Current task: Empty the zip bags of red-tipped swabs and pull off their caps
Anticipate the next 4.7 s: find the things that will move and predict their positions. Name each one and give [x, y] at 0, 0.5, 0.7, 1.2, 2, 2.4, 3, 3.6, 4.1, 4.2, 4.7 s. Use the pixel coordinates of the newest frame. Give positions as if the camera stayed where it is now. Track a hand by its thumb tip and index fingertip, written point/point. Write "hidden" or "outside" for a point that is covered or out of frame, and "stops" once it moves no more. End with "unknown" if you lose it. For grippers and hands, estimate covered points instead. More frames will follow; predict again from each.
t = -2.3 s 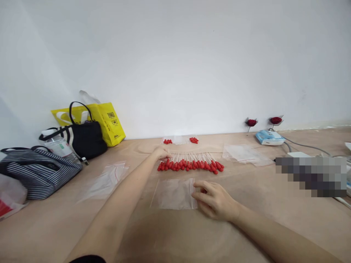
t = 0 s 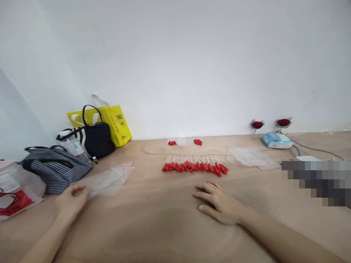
red swab cap 1: hidden hidden hidden [215, 170] [188, 182] [175, 182] [180, 184] [183, 184] [184, 184] [184, 185] [188, 185]
clear swab tube 1: hidden hidden hidden hidden [184, 164] [185, 171] [183, 180] [184, 180] stops
left hand: [91, 186]/[88, 187] [129, 186]/[128, 173] [166, 201]/[172, 181] [184, 212]/[191, 192] [189, 177]/[195, 183] [185, 181]/[187, 181] [185, 186]/[189, 181] [183, 185]/[187, 188] [183, 186]/[188, 188] [184, 187]/[189, 186] [188, 188]/[192, 183]
right hand: [201, 210]/[193, 197] [201, 209]/[193, 195] [204, 206]/[195, 191] [209, 185]/[205, 183] [192, 185]/[189, 186] [196, 187]/[190, 179] [192, 185]/[190, 186] [193, 186]/[191, 188] [194, 186]/[193, 188] [194, 186]/[192, 187] [193, 188]/[189, 187]

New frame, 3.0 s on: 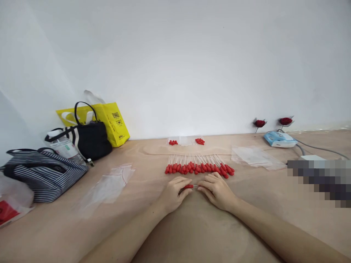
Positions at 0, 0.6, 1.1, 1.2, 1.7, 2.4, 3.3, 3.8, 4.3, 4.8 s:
red swab cap 1: [188, 187] [190, 187] [191, 187] [192, 188] [195, 188] [188, 183] [176, 179] stops
clear swab tube 1: [196, 186] [197, 185] [197, 185] [198, 186] [200, 184] [203, 182] [207, 181] [210, 188] stops
red swab cap 2: hidden hidden hidden hidden hidden hidden hidden [168, 169] [177, 178] [188, 190]
left hand: [192, 190]/[195, 183] [190, 187]/[193, 191] [190, 189]/[194, 191] [190, 190]/[195, 189] [195, 191]/[198, 186] [187, 184]/[191, 182] [181, 181]/[176, 181] [172, 171]/[170, 168] [186, 169]/[183, 170] [184, 193]/[188, 191]
right hand: [200, 187]/[197, 188] [200, 189]/[197, 191] [202, 189]/[199, 191] [201, 189]/[199, 189] [201, 190]/[195, 190] [208, 185]/[200, 181] [205, 187]/[203, 189] [215, 182]/[210, 181] [219, 185]/[215, 186] [212, 191]/[207, 177]

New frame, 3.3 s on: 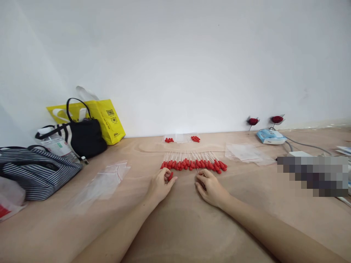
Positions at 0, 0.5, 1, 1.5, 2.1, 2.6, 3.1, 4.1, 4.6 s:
red swab cap 2: hidden [163, 166] [171, 175] [182, 186] [188, 196] [191, 190] [191, 191] [190, 193] [165, 169]
clear swab tube 2: hidden hidden hidden [193, 179] [197, 195] hidden hidden [194, 192] [203, 171]
left hand: [175, 178]/[171, 177] [166, 168]/[165, 166] [180, 166]/[178, 167] [178, 189]/[181, 187] [184, 198]/[189, 194] [190, 192]/[195, 189] [191, 193]/[194, 192] [188, 193]/[193, 195] [165, 172]/[168, 168]
right hand: [199, 183]/[197, 185] [208, 178]/[203, 177] [212, 181]/[208, 182] [205, 186]/[200, 173] [200, 194]/[197, 192] [199, 192]/[195, 189] [201, 192]/[192, 191] [201, 193]/[194, 193] [211, 178]/[202, 171]

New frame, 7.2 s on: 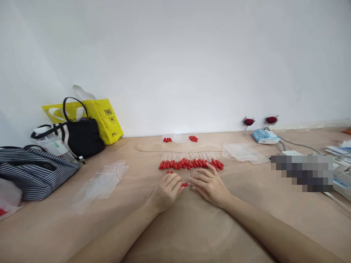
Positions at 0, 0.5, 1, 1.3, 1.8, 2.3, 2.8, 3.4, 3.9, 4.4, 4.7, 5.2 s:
red swab cap 3: [184, 185] [187, 185] [188, 187] [187, 187] [163, 167] [166, 177] stops
clear swab tube 3: [192, 184] [192, 184] [193, 186] [193, 186] [200, 168] [196, 175] [195, 177] [197, 179] stops
red swab cap 4: hidden hidden hidden hidden hidden hidden hidden [161, 166] [160, 165] [156, 162] [183, 181] [188, 187]
clear swab tube 4: hidden hidden hidden hidden hidden hidden hidden hidden hidden [156, 153] [194, 173] [196, 186]
left hand: [182, 186]/[183, 184] [187, 186]/[191, 181] [187, 188]/[188, 188] [185, 187]/[189, 189] [163, 172]/[166, 169] [167, 175]/[165, 175] [168, 176]/[165, 175] [163, 173]/[162, 175] [164, 165]/[161, 167] [158, 166]/[157, 167] [178, 185]/[179, 187] [183, 190]/[186, 190]
right hand: [194, 187]/[189, 182] [194, 187]/[188, 183] [196, 188]/[189, 188] [196, 188]/[190, 188] [205, 175]/[199, 173] [199, 178]/[196, 179] [193, 185]/[192, 178] [200, 179]/[197, 177] [200, 181]/[196, 177] [202, 180]/[197, 172] [204, 185]/[200, 169] [198, 186]/[195, 186]

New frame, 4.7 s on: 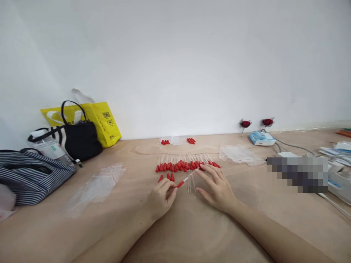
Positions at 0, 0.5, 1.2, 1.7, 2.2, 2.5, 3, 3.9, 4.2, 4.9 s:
red swab cap 4: [179, 184] [184, 189] [186, 190] [183, 188] [162, 168] [156, 174] [163, 179] stops
clear swab tube 4: [190, 175] [192, 187] [191, 190] [190, 187] [196, 170] [196, 174] [193, 180] [194, 183] stops
red swab cap 5: hidden hidden hidden hidden hidden hidden hidden [158, 169] [157, 168] [176, 184]
left hand: [174, 188]/[176, 190] [179, 193]/[182, 193] [185, 191]/[187, 192] [179, 189]/[184, 190] [161, 174]/[163, 168] [158, 177]/[155, 174] [163, 176]/[162, 178] [159, 173]/[156, 176] [164, 168]/[158, 173] [174, 188]/[172, 191]
right hand: [199, 188]/[196, 171] [194, 189]/[191, 189] [195, 190]/[191, 191] [200, 188]/[195, 188] [206, 180]/[198, 174] [203, 179]/[197, 178] [197, 181]/[192, 181] [199, 182]/[194, 184] [199, 182]/[195, 184] [199, 185]/[195, 172]

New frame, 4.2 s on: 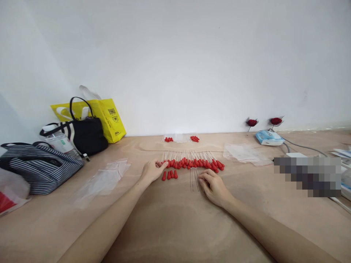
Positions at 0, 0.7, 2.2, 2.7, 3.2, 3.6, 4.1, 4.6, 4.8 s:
red swab cap 5: [160, 164] [179, 181] [188, 191] [187, 192] [161, 166] [161, 171] [163, 174] [161, 174] hidden
clear swab tube 5: hidden [191, 173] [192, 192] [192, 192] [201, 170] [202, 172] [199, 175] [199, 181] [199, 181]
left hand: [167, 164]/[162, 169] [177, 184]/[175, 187] [186, 191]/[188, 193] [183, 189]/[187, 192] [161, 170]/[164, 165] [164, 172]/[161, 170] [165, 179]/[164, 173] [161, 171]/[159, 170] [163, 167]/[161, 165]
right hand: [202, 180]/[198, 181] [202, 183]/[199, 169] [196, 192]/[190, 191] [199, 191]/[192, 190] [209, 177]/[201, 172] [206, 175]/[202, 177] [201, 178]/[196, 179] stops

